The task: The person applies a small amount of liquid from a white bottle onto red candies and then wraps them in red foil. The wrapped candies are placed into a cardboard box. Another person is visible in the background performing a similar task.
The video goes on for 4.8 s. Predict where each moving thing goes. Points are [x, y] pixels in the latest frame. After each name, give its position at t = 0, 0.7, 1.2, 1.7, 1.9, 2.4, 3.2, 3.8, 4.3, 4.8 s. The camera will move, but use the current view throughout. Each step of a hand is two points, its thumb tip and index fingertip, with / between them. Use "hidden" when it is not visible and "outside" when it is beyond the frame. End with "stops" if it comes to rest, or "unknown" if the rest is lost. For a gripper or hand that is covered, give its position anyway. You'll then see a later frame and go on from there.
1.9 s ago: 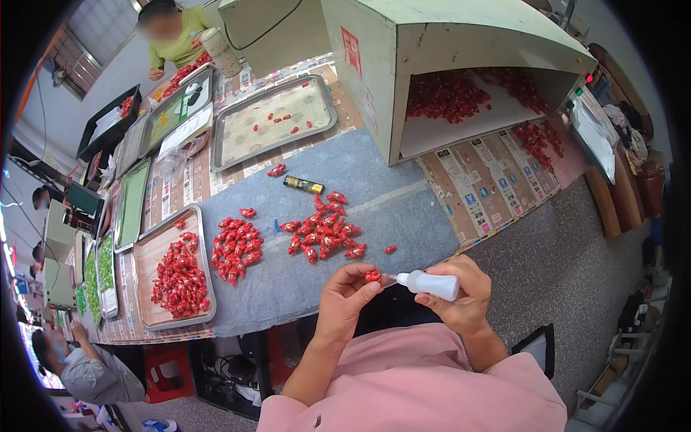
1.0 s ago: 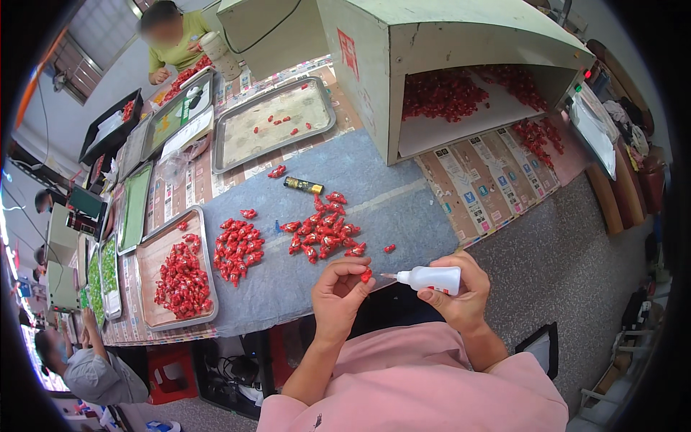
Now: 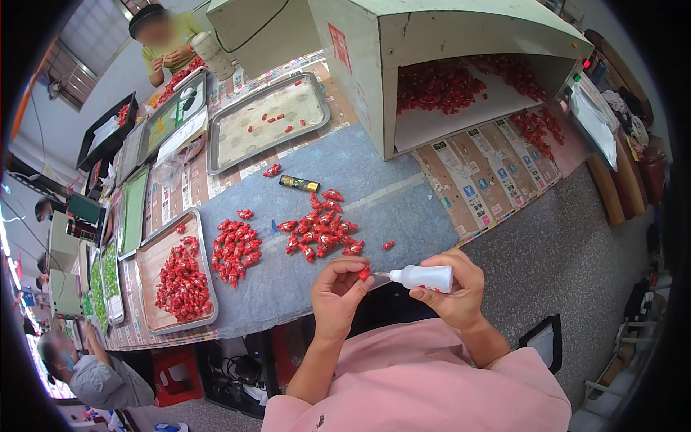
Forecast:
white squeeze bottle: [423, 278] [425, 275] [427, 274] [432, 213] [431, 199] stops
red candy-like figure: [365, 273] [366, 272] [366, 272] [365, 273] [362, 277] [358, 279] [371, 285] [377, 290] stops
small red piece: [388, 245] [388, 245] [388, 245] [388, 245] [388, 245] [387, 246] [376, 284] [380, 290] stops
left hand: [372, 280]/[360, 267] [371, 280]/[361, 266] [371, 280]/[362, 265] [362, 281]/[361, 263] [358, 283]/[359, 265] [358, 289]/[353, 271] [376, 292]/[366, 281] [377, 293]/[372, 289] [378, 296]/[373, 293] [377, 296]/[368, 286]
right hand: [409, 293]/[425, 265] [410, 293]/[428, 264] [411, 290]/[428, 263] [424, 223]/[434, 201] [429, 212]/[438, 189] [400, 251]/[395, 244] [386, 288]/[381, 281] [387, 294]/[386, 287] stops

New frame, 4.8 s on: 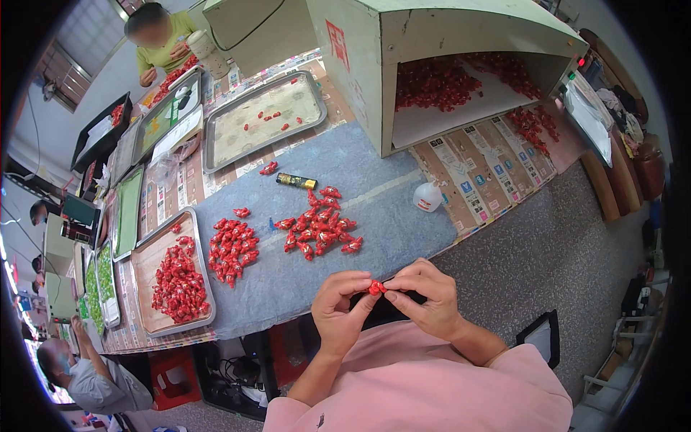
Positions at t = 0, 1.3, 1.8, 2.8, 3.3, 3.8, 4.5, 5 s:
red candy-like figure: [376, 288] [375, 291] [374, 292] [355, 294] [327, 282] [279, 275] [271, 278] [274, 280]
small red piece: [381, 288] [379, 291] [378, 292] [361, 294] hidden hidden hidden hidden
left hand: [377, 293]/[368, 283] [375, 294]/[370, 292] [373, 295]/[368, 293] [355, 299]/[347, 291] [319, 287]/[320, 275] [277, 284]/[274, 276] [273, 292]/[270, 286] [275, 289]/[267, 281]
right hand: [388, 295]/[388, 285] [387, 296]/[386, 287] [385, 297]/[384, 288] [369, 300]/[368, 289] [372, 299]/[370, 289] [374, 298]/[371, 290] [384, 295]/[382, 287] [378, 297]/[375, 289]

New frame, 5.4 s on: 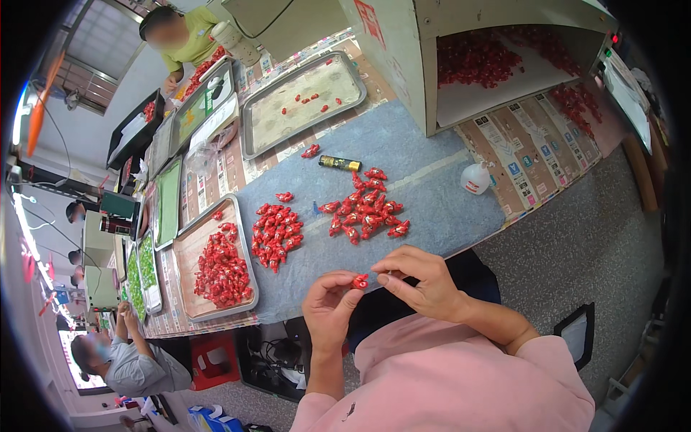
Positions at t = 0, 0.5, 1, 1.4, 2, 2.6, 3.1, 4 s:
red candy-like figure: [360, 282] [374, 288] [380, 291] [379, 289] [377, 295] [378, 300] [373, 303] [309, 268]
left hand: [361, 292]/[350, 280] [372, 297]/[365, 288] [376, 297]/[372, 292] [376, 295]/[373, 289] [377, 305]/[368, 291] [376, 307]/[368, 296] [371, 310]/[363, 300] [314, 275]/[305, 268]
right hand: [383, 281]/[379, 270] [389, 288]/[386, 282] [393, 292]/[390, 287] [393, 292]/[390, 286] [391, 295]/[388, 285] [390, 299]/[386, 292] [385, 300]/[380, 295] [350, 175]/[346, 166]

